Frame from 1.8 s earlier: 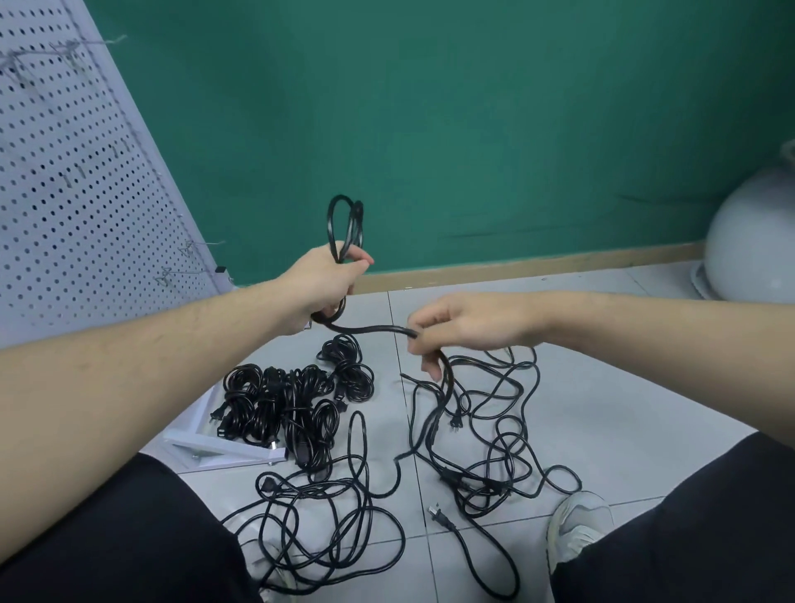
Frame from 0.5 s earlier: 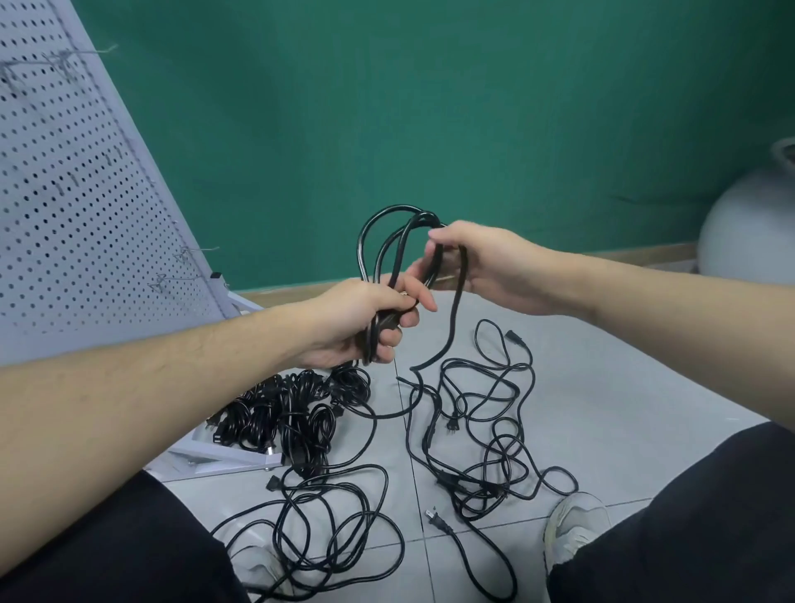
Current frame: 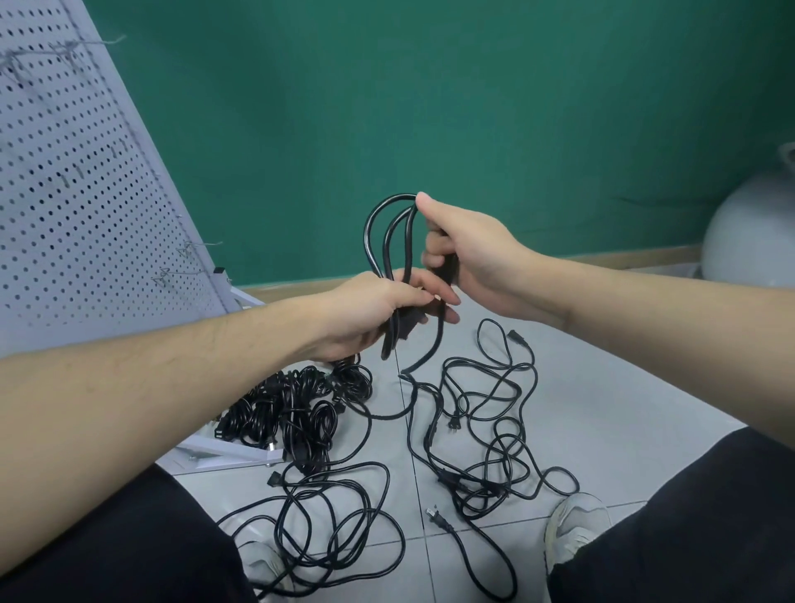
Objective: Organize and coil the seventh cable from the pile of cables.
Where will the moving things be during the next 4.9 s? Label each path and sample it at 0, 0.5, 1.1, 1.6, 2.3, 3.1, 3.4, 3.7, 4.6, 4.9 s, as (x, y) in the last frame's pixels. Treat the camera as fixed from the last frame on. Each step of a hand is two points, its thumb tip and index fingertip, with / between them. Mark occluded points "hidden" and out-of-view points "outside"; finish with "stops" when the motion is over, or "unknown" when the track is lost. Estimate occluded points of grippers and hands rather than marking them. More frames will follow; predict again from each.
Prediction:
long black power cable: (400, 261) (398, 243) (320, 209) (376, 245) (398, 260) (372, 244) (373, 245) (391, 246) (424, 279) (416, 270)
left hand: (428, 301)/(450, 306) (423, 288)/(445, 277) (344, 251)/(360, 227) (399, 237)/(405, 290) (394, 307)/(423, 314) (380, 290)/(403, 292) (384, 292)/(407, 292) (405, 291)/(431, 290) (474, 332)/(454, 312) (447, 326)/(437, 304)
right hand: (416, 200)/(441, 228) (440, 250)/(417, 266) (389, 344)/(419, 344) (417, 250)/(407, 261) (429, 218)/(450, 248) (461, 180)/(470, 207) (440, 215)/(450, 239) (442, 221)/(419, 260) (421, 207)/(428, 244) (430, 180)/(416, 233)

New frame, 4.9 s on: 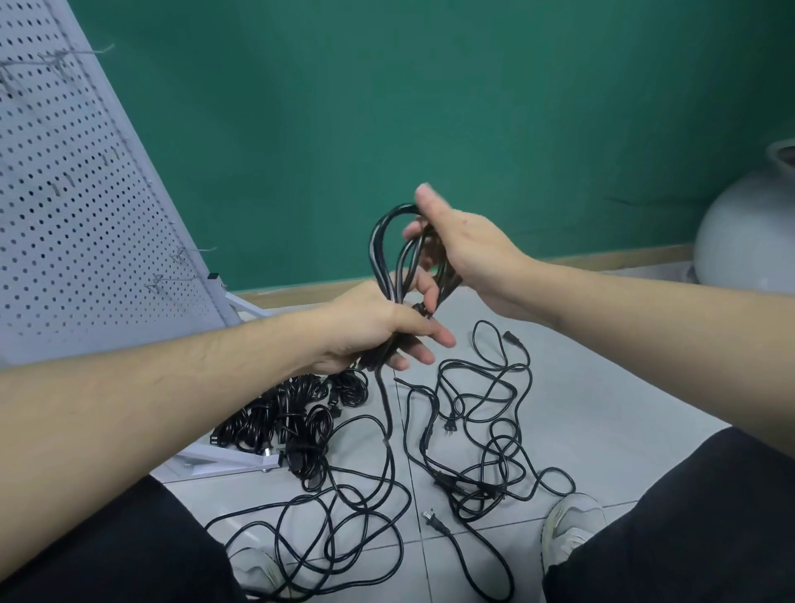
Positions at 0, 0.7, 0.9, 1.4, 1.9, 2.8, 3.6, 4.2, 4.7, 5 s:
long black power cable: (404, 274) (315, 222) (318, 241) (396, 275) (396, 270) (383, 248) (326, 209) (391, 269) (399, 265) (400, 260)
left hand: (435, 329)/(425, 307) (351, 253)/(371, 232) (356, 261)/(364, 266) (438, 310)/(431, 327) (402, 323)/(432, 325) (403, 303)/(429, 296) (333, 237)/(370, 235) (431, 238)/(434, 306) (414, 311)/(444, 321) (414, 314)/(434, 325)
right hand: (416, 184)/(404, 237) (376, 355)/(406, 359) (401, 322)/(426, 331) (406, 231)/(448, 248) (411, 216)/(425, 191) (432, 207)/(401, 248) (373, 324)/(402, 332) (428, 255)/(470, 247) (411, 207)/(435, 202) (401, 202)/(406, 195)

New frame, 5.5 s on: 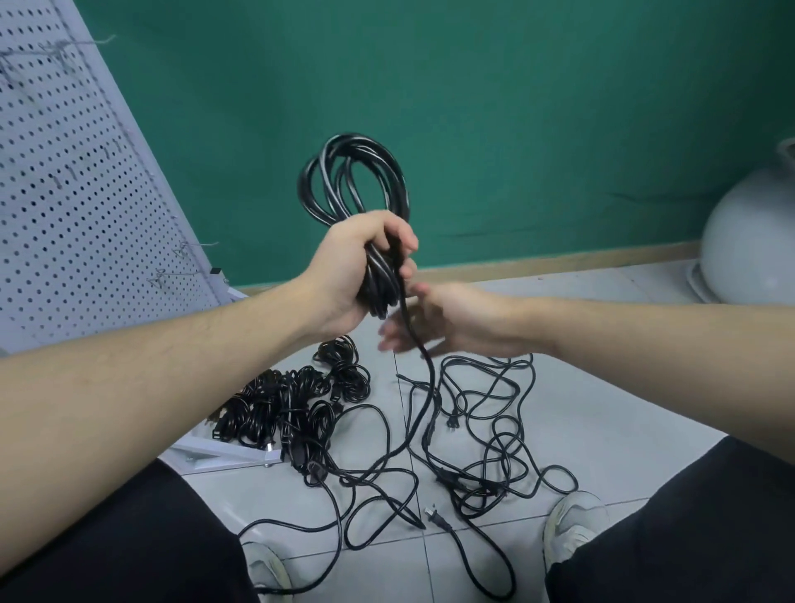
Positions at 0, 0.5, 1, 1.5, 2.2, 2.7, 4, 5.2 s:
long black power cable: (366, 218) (310, 214) (376, 252) (386, 265) (395, 263) (405, 258) (347, 245) (400, 283)
left hand: (390, 251)/(414, 250) (350, 225)/(349, 224) (414, 229)/(416, 299) (407, 306)/(400, 319) (407, 310)/(423, 321) (438, 317)/(474, 315) (387, 254)/(393, 269) (421, 327)/(417, 353)
right hand: (410, 307)/(397, 331) (406, 353)/(414, 353) (413, 266)/(468, 273) (429, 247)/(453, 252) (427, 195)/(432, 194) (429, 175)/(429, 187) (429, 291)/(440, 312) (423, 237)/(427, 214)

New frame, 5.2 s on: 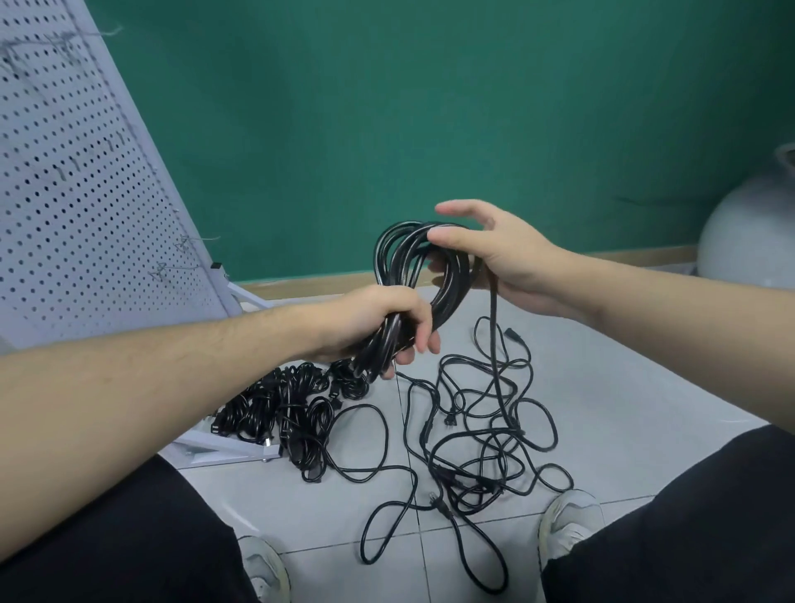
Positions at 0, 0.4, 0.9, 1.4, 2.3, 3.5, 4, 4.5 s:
long black power cable: (404, 280) (408, 269) (386, 227) (353, 220) (385, 260) (357, 243) (380, 262) (390, 260)
left hand: (424, 323)/(420, 349) (430, 315)/(472, 333) (412, 249)/(437, 264) (388, 242)/(415, 243) (428, 284)/(395, 304) (403, 273)/(387, 282) (398, 303)/(400, 317) (415, 305)/(422, 312)
right hand: (427, 235)/(432, 212) (416, 204)/(423, 201) (418, 292)/(425, 319) (426, 357)/(440, 365) (464, 278)/(454, 258) (455, 213)/(449, 228) (451, 199)/(452, 219) (406, 233)/(402, 234)

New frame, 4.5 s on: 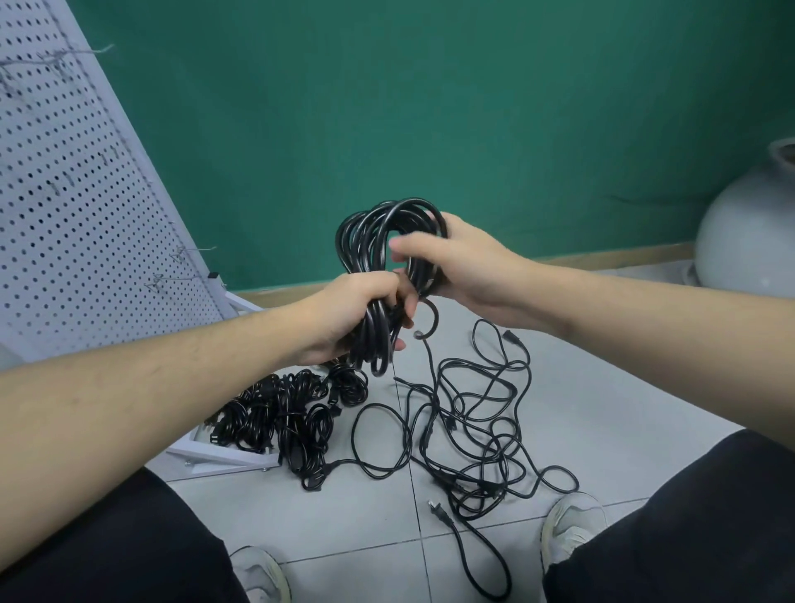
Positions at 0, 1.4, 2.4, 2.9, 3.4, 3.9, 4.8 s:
long black power cable: (378, 267) (315, 210) (372, 280) (392, 275) (391, 264) (344, 215) (382, 281)
left hand: (404, 311)/(411, 318) (364, 229)/(370, 234) (399, 315)/(376, 330) (427, 315)/(437, 341) (426, 308)/(435, 324) (372, 234)/(400, 236) (406, 321)/(401, 324)
right hand: (393, 239)/(389, 241) (407, 347)/(429, 340) (416, 262)/(436, 267) (415, 208)/(435, 214) (429, 162)/(406, 215) (384, 351)/(386, 378) (398, 330)/(402, 311)

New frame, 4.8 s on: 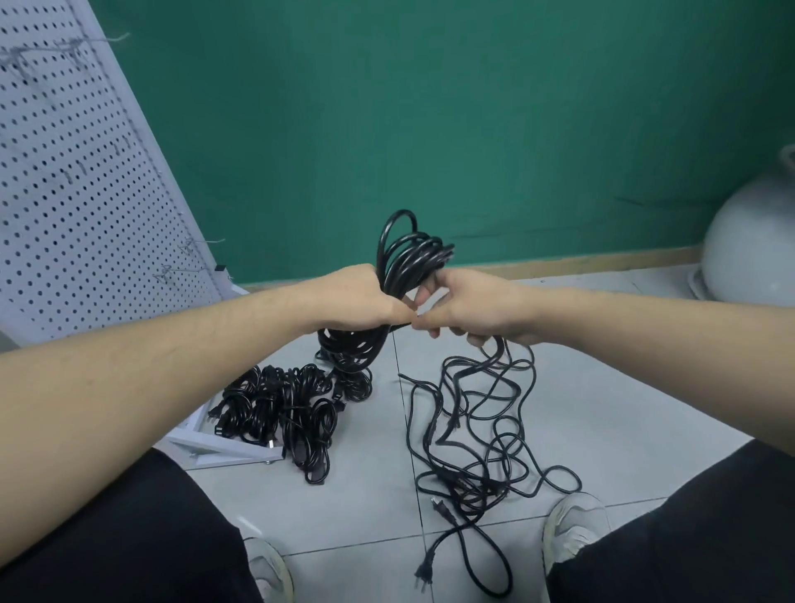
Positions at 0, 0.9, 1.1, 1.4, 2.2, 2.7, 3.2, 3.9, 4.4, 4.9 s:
long black power cable: (395, 276) (356, 268) (389, 282) (392, 276) (401, 269) (362, 205) (346, 238) (396, 278) (383, 286) (387, 295)
left hand: (419, 317)/(413, 319) (398, 240)/(405, 283) (427, 229)/(442, 305) (425, 312)/(413, 324) (424, 305)/(442, 319) (400, 223)/(410, 226) (384, 258)/(366, 270) (449, 319)/(432, 309) (398, 315)/(392, 334) (382, 341)/(382, 357)
right hand: (411, 325)/(414, 307) (421, 237)/(411, 262) (419, 219)/(435, 242) (427, 195)/(431, 226) (450, 188)/(424, 211) (414, 328)/(408, 344) (412, 304)/(413, 313) (429, 286)/(439, 289) (431, 235)/(426, 249) (445, 284)/(455, 280)

